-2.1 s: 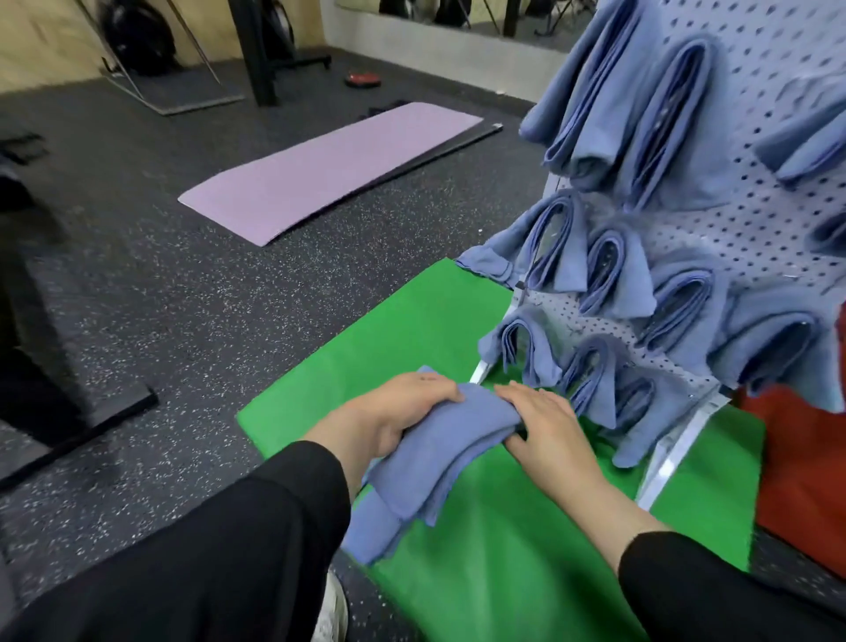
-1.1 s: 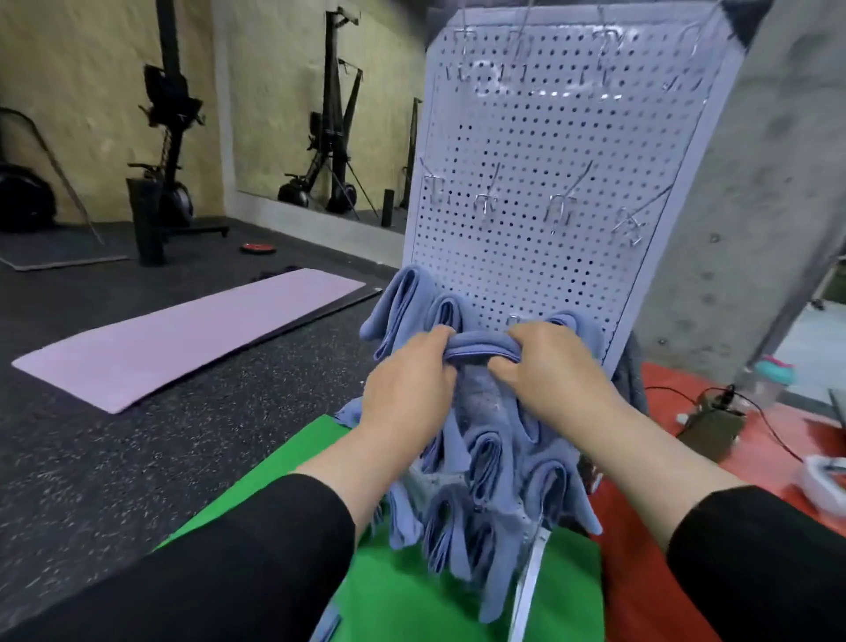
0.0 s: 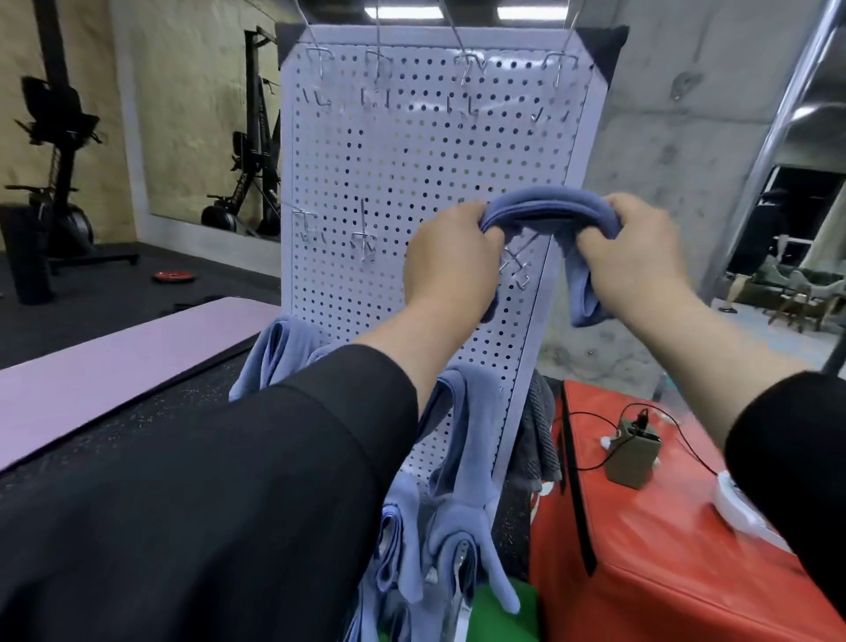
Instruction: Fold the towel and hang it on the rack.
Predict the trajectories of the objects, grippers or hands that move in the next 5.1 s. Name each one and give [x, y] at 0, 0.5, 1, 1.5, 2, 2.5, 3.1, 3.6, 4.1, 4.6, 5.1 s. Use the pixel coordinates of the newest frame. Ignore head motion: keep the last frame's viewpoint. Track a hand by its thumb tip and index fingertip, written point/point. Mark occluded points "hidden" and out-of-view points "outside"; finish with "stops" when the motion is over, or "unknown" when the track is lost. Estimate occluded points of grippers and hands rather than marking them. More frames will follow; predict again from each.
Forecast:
folded blue towel: [549, 209] [525, 282] hidden hidden hidden hidden [537, 301] stops
folded blue towel: outside outside outside outside outside outside [224, 605] [291, 429] [413, 262] [466, 146] [455, 244]
left hand: [481, 228]/[489, 249] [489, 357]/[492, 310] [181, 545]/[202, 525] outside outside outside outside/[212, 543] [215, 477]/[241, 400] [352, 298]/[361, 257] [399, 167]/[421, 173] [419, 248]/[443, 223]
right hand: [591, 231]/[580, 225] [536, 316]/[561, 260] [248, 584]/[245, 548] outside outside outside [234, 603]/[251, 606] [321, 441]/[334, 450] [448, 270]/[428, 261] [500, 160]/[494, 169] [473, 236]/[474, 238]

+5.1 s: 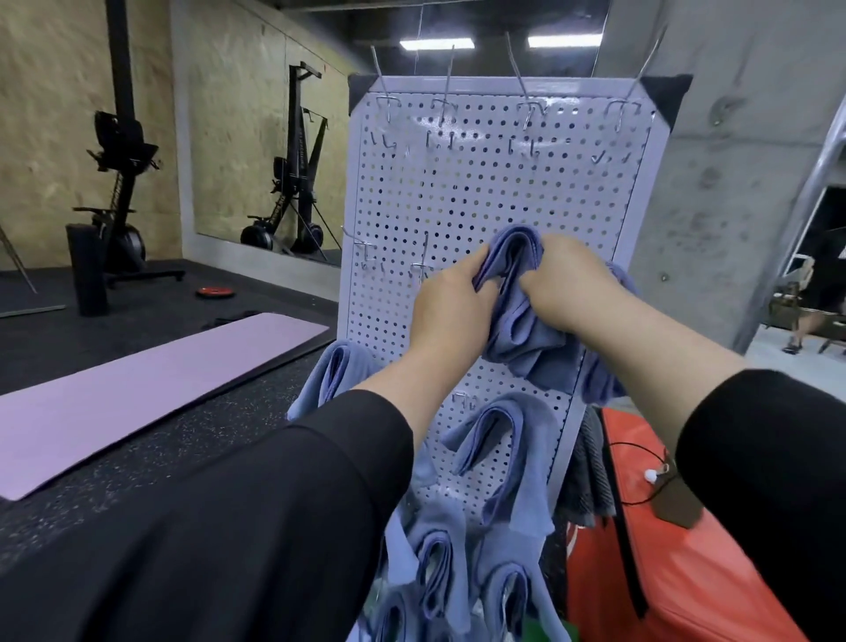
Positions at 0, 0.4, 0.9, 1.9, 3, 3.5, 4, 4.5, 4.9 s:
folded blue towel: [516, 278] [474, 283] hidden hidden [452, 319] stops
folded blue towel: outside outside outside outside [322, 570] [401, 386] [402, 226] [425, 191] [423, 189]
left hand: [486, 284]/[508, 260] [447, 291]/[448, 250] outside outside [331, 594]/[319, 539] [342, 403]/[367, 365] [353, 246]/[353, 280] [380, 209]/[371, 229] [384, 210]/[390, 225]
right hand: [535, 272]/[536, 274] [495, 272]/[514, 220] outside/[162, 634] outside [355, 548]/[369, 555] [437, 387]/[462, 411] [458, 236]/[465, 254] [476, 207]/[473, 211] [470, 207]/[467, 210]

